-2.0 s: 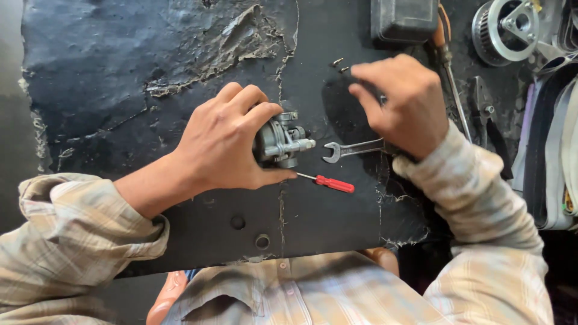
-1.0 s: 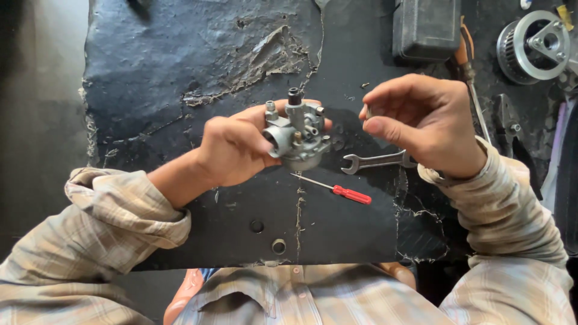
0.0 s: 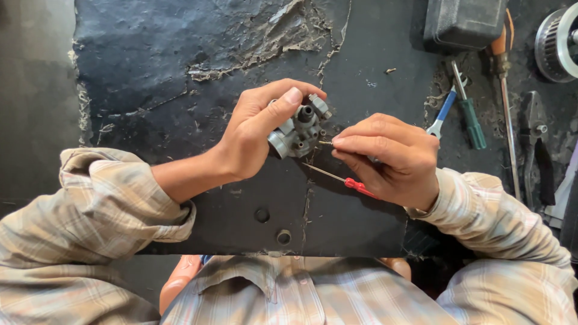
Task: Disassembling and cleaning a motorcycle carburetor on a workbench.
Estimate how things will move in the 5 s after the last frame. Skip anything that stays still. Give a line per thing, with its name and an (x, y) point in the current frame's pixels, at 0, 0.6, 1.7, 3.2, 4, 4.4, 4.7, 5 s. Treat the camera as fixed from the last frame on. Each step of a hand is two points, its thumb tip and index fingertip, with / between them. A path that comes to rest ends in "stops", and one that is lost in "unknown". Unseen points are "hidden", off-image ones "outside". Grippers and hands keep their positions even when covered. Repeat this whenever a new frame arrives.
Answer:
silver motorcycle carburetor: (300, 129) (306, 133) (307, 129) (310, 121) (310, 109) (315, 112) stops
small red-handled screwdriver: (347, 181) (347, 181) (347, 181) (347, 181) (382, 151) (380, 148) stops
small brass screw: (326, 143) (327, 139) (327, 139) (330, 130) (326, 120) (331, 122) stops
left hand: (293, 95)/(322, 101) (306, 102)/(327, 101) (303, 96)/(323, 97) (305, 104)/(317, 83) (308, 76)/(307, 71) (320, 82)/(311, 77) stops
right hand: (336, 150)/(341, 141) (330, 144)/(336, 131) (331, 149)/(335, 137) (333, 145)/(344, 128) (387, 154)/(403, 145) (385, 153)/(402, 145) (383, 152)/(399, 143) (379, 150)/(398, 143)

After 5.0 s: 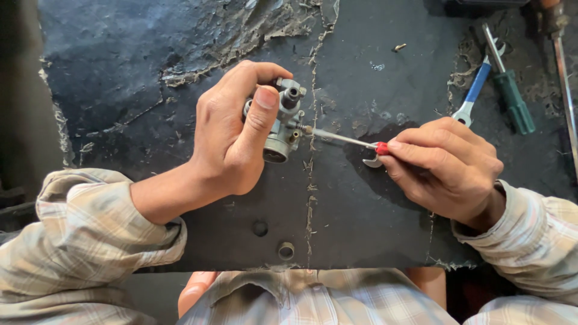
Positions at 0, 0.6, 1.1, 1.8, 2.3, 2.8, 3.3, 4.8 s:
left hand: (272, 86)/(281, 82) (270, 89)/(282, 77) (275, 92)/(282, 80) (279, 97)/(286, 82) (277, 96)/(286, 77) (280, 96)/(287, 81) (278, 96)/(287, 77) (283, 100)/(288, 81)
right hand: (378, 151)/(395, 143) (381, 140)/(382, 127) (365, 157)/(381, 148) (367, 145)/(387, 136) (371, 143)/(375, 139) (373, 142)/(385, 131) (366, 153)/(385, 139) (371, 147)/(384, 138)

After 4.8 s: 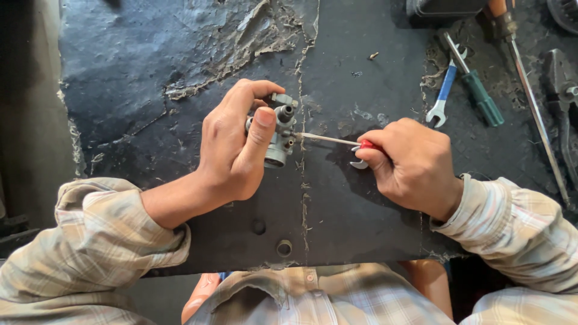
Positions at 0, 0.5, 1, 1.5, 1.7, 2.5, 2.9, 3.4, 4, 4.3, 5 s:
silver motorcycle carburetor: (281, 131) (281, 129) (280, 128) (277, 127) (278, 126) (270, 127) (272, 132) (274, 128) (278, 131) stops
small red-handled screwdriver: (357, 144) (355, 149) (356, 152) (356, 148) (355, 148) (351, 147) (353, 149) (355, 151) (356, 159) stops
left hand: (269, 106)/(275, 92) (270, 106)/(276, 90) (269, 101)/(277, 88) (263, 96)/(275, 86) (261, 95)/(275, 87) (245, 81)/(275, 95) (249, 86)/(275, 97) (256, 92)/(274, 90) (260, 97)/(278, 93) (264, 102)/(277, 94) (267, 102)/(279, 95)
right hand: (357, 147)/(367, 137) (349, 155)/(365, 141) (352, 158)/(364, 146) (352, 155)/(365, 140) (351, 156)/(363, 141) (347, 156)/(359, 139) (348, 154)/(359, 137) (354, 156)/(368, 144) (353, 162)/(365, 150) (352, 161)/(357, 147) (349, 164)/(363, 152)

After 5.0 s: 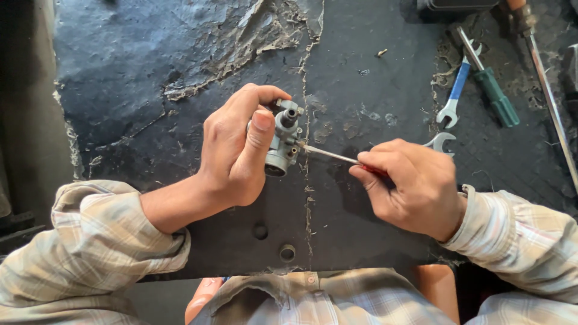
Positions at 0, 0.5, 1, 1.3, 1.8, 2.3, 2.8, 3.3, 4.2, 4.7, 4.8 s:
silver motorcycle carburetor: (284, 138) (286, 143) (283, 142) (287, 146) (285, 147) (287, 149) (278, 150) (272, 158) (271, 164) stops
small red-handled screwdriver: (359, 163) (355, 164) (356, 167) (357, 167) (354, 169) (350, 175) (434, 76) (392, 87) (340, 161) (328, 171) (326, 172)
small brass screw: (302, 144) (301, 149) (300, 147) (302, 151) (301, 153) (303, 156) (298, 155) (292, 166) hidden hidden hidden
small brass screw: (382, 52) (382, 52) (382, 52) (382, 52) (382, 52) (382, 52) (382, 52) (360, 114) (304, 163) (296, 169) (293, 170)
left hand: (268, 109)/(282, 98) (276, 124)/(283, 107) (273, 117)/(282, 100) (279, 127)/(284, 109) (272, 120)/(288, 105) (274, 126)/(288, 107) (255, 103)/(291, 113) (247, 109)/(291, 122) (252, 119)/(287, 126) (261, 134)/(285, 132) (262, 135)/(281, 130)
right hand: (353, 169)/(368, 158) (360, 170)/(366, 160) (358, 171)/(369, 162) (370, 167)/(362, 170) (362, 178)/(352, 173) (356, 179)/(341, 172) (402, 79)/(411, 66) (370, 105)/(369, 102) (317, 165)/(317, 156) (307, 172)/(304, 164) (306, 174)/(301, 165)

